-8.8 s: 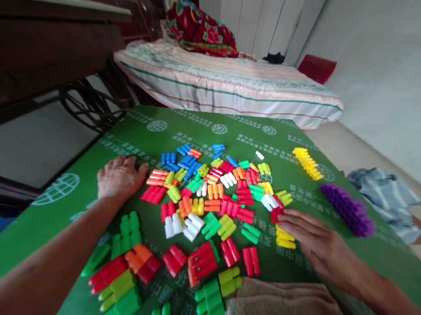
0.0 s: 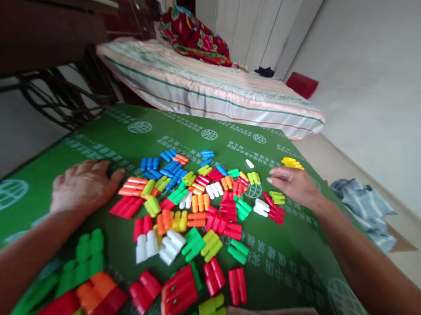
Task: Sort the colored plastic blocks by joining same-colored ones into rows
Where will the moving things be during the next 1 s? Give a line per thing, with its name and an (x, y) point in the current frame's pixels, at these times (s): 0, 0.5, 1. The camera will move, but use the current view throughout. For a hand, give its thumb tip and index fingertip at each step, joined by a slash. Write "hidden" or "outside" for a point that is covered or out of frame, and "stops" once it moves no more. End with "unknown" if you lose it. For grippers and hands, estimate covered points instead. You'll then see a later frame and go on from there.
small yellow block: (180, 220) (183, 227) (184, 229)
right hand: (268, 180)/(266, 177) (187, 233)/(180, 239) (185, 235)/(175, 236)

